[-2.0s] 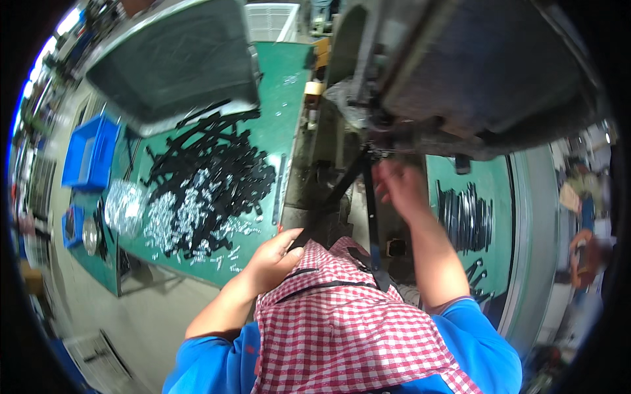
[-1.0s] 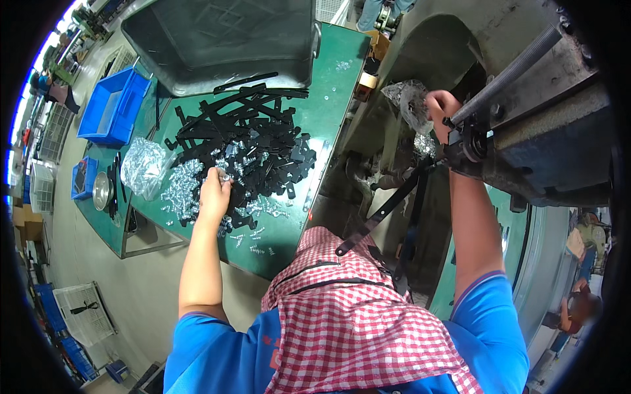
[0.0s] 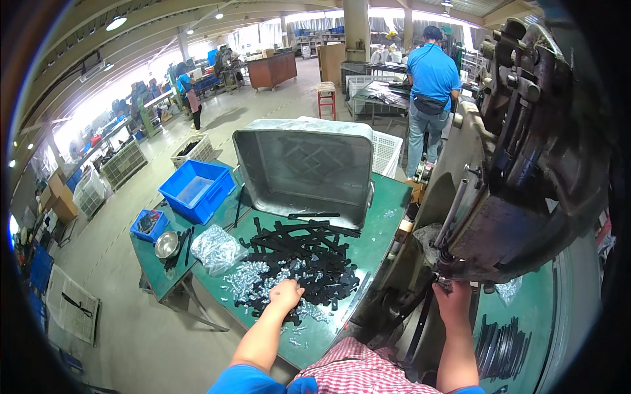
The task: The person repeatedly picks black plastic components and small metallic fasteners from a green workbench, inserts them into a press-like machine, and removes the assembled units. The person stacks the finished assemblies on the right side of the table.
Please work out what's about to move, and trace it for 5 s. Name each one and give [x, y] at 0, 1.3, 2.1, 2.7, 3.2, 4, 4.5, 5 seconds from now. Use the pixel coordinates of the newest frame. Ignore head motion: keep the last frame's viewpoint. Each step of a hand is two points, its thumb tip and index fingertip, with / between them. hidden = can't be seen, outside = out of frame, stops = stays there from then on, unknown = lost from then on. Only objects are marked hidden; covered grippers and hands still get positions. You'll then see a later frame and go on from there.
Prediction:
long black flat strip: [407, 308] [407, 308] [407, 308] [401, 317] [406, 319] outside outside hidden
long black flat strip: [420, 325] [420, 325] [420, 325] [419, 323] [426, 324] outside outside hidden
short black link plate: [299, 287] [440, 281] [436, 279] [427, 278] [428, 277] outside hidden hidden
small silver rivet: hidden [377, 317] [433, 277] [425, 279] [425, 277] hidden hidden hidden
left hand: [303, 290]/[296, 290] [375, 317]/[378, 310] [426, 280]/[426, 271] [416, 311]/[413, 316] [418, 311]/[414, 315] [438, 389]/[448, 375] [408, 382]/[410, 368] [354, 323]/[354, 312]
right hand: [440, 282]/[443, 276] [444, 287]/[441, 282] [439, 272]/[438, 262] [431, 272]/[432, 263] [434, 308]/[430, 302] outside [491, 367]/[500, 361] [482, 343]/[482, 342]

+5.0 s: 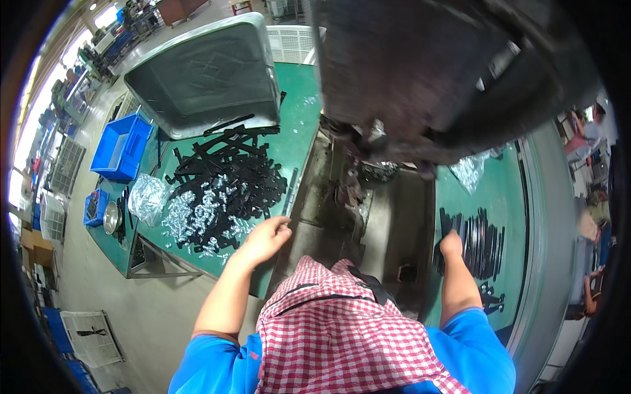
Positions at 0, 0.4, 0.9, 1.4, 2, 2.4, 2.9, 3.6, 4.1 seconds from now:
long black flat strip: [251, 132] [254, 129] [266, 137] [330, 158] [322, 205] [321, 207] [337, 217] stops
long black flat strip: hidden [431, 279] [401, 274] [379, 215] [378, 215] [373, 210] [358, 219] stops
small silver rivet: hidden hidden hidden hidden hidden hidden hidden [225, 179] [194, 187]
left hand: [288, 233]/[286, 220] [263, 145]/[263, 135] [273, 146]/[278, 143] [328, 166]/[347, 147] [301, 245]/[305, 224] [291, 255]/[303, 243] [281, 256]/[289, 245] [236, 196]/[233, 188] [193, 187]/[194, 184]
right hand: [449, 236]/[449, 234] [440, 261]/[435, 262] [406, 264]/[411, 256] [376, 245]/[384, 219] [374, 230]/[378, 204] [374, 229]/[376, 204] [391, 193]/[396, 172] [368, 117]/[371, 115] [359, 124]/[363, 121]

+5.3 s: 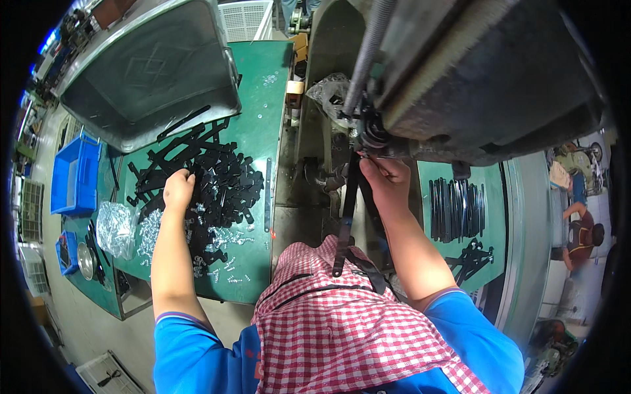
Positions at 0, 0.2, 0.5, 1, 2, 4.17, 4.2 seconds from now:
long black flat strip: [347, 215] [347, 215] [347, 215] [347, 215] [347, 215] [448, 264] [452, 268]
long black flat strip: [374, 217] [374, 217] [374, 217] [374, 217] [374, 217] [451, 273] [456, 274]
short black link plate: [191, 174] [177, 173] [221, 179] [328, 233] [359, 156] [463, 243] [467, 245]
small silver rivet: hidden hidden hidden hidden [305, 225] [461, 243] [464, 246]
left hand: [193, 175]/[188, 177] [178, 171]/[173, 176] [221, 178]/[219, 183] [322, 231]/[324, 235] [291, 218]/[304, 213] [404, 248]/[405, 232] [406, 249]/[407, 232]
right hand: [362, 161]/[361, 158] [359, 158]/[360, 149] [359, 159]/[358, 151] [366, 176]/[377, 155] [366, 138]/[360, 140] [443, 269]/[444, 265] [446, 272]/[449, 268]

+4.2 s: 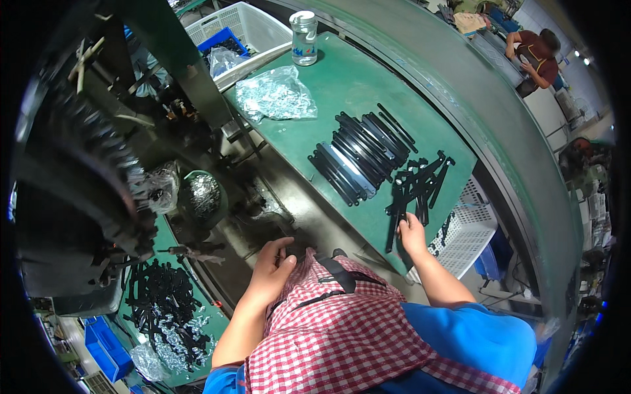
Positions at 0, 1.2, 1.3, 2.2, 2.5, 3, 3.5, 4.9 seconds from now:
long black flat strip: hidden [143, 265] [144, 257] [151, 263] [160, 282] [171, 289] [184, 290] [183, 291]
long black flat strip: hidden [389, 138] [386, 152] [285, 241] [220, 258] [192, 275] [200, 276] [195, 285]
long black flat strip: hidden hidden hidden hidden [277, 259] [251, 270] [265, 276] [173, 147]
left hand: [294, 260]/[290, 241] [157, 249]/[152, 252] [153, 243]/[150, 247] [155, 270]/[161, 275] [159, 322]/[176, 333] [172, 326]/[189, 338] [199, 327]/[216, 337] [162, 281]/[163, 282]
right hand: [398, 222]/[401, 214] [398, 121]/[398, 127] [402, 136]/[400, 141] [310, 190]/[310, 193] [264, 252]/[264, 257] [236, 267]/[238, 272] [247, 272]/[251, 276] [177, 166]/[185, 152]

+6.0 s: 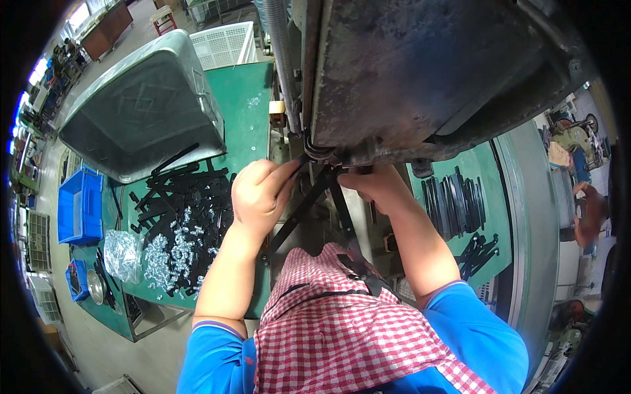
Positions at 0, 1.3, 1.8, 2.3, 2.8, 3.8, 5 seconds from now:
long black flat strip: [298, 214] [298, 214] [310, 231] [383, 229] [475, 256] hidden hidden
long black flat strip: [346, 225] [346, 225] [350, 234] [411, 229] [480, 258] hidden hidden
short black link plate: [301, 164] [346, 171] [333, 174] [399, 181] hidden hidden hidden
small silver rivet: hidden [339, 170] [324, 175] hidden hidden hidden hidden
long black flat strip: [369, 187] [368, 202] [364, 208] [410, 270] [449, 278] [398, 254] [373, 224]
long black flat strip: hidden hidden hidden hidden hidden [181, 181] [298, 217]
left hand: [291, 179]/[294, 164] [326, 176]/[327, 159] [324, 207]/[332, 214] [379, 234]/[374, 207] [364, 250]/[361, 230] [189, 187]/[181, 186] [284, 248]/[294, 234]
right hand: [343, 175]/[345, 167] [344, 163]/[345, 158] [336, 164]/[338, 160] [395, 242]/[391, 250] [463, 260]/[459, 259] [402, 223]/[389, 237] [353, 210]/[346, 224]

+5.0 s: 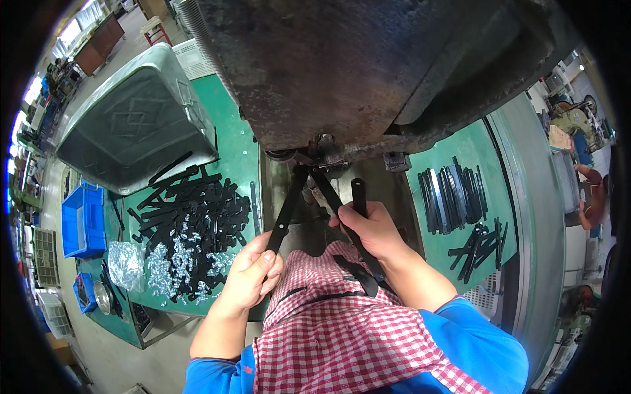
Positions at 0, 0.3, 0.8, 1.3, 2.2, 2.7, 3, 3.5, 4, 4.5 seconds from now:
long black flat strip: [363, 222] [368, 216] [359, 233] [306, 103] hidden hidden hidden [380, 169] [391, 203] [370, 190]
long black flat strip: [284, 219] [292, 218] [299, 222] [308, 225] stops
short black link plate: hidden hidden hidden hidden hidden [202, 210] [195, 209] [273, 214] [351, 214] [330, 169]
small silver rivet: hidden hidden hidden hidden [173, 236] hidden hidden hidden hidden [269, 209]
left hand: [273, 250]/[284, 236] [278, 258]/[286, 235] [288, 264]/[299, 249] [235, 269]/[232, 258] [170, 237]/[172, 233] [204, 219]/[197, 214] [198, 215]/[192, 215] [274, 230]/[259, 226] [320, 232]/[324, 202] [278, 215]/[273, 201]
right hand: [340, 209]/[335, 223] [349, 207]/[342, 221] [339, 209]/[335, 223] [312, 110]/[321, 99] [338, 159]/[341, 148] [331, 167]/[332, 147] [316, 170]/[322, 147] [355, 178]/[354, 170] [367, 206]/[362, 197] [340, 166]/[338, 155]

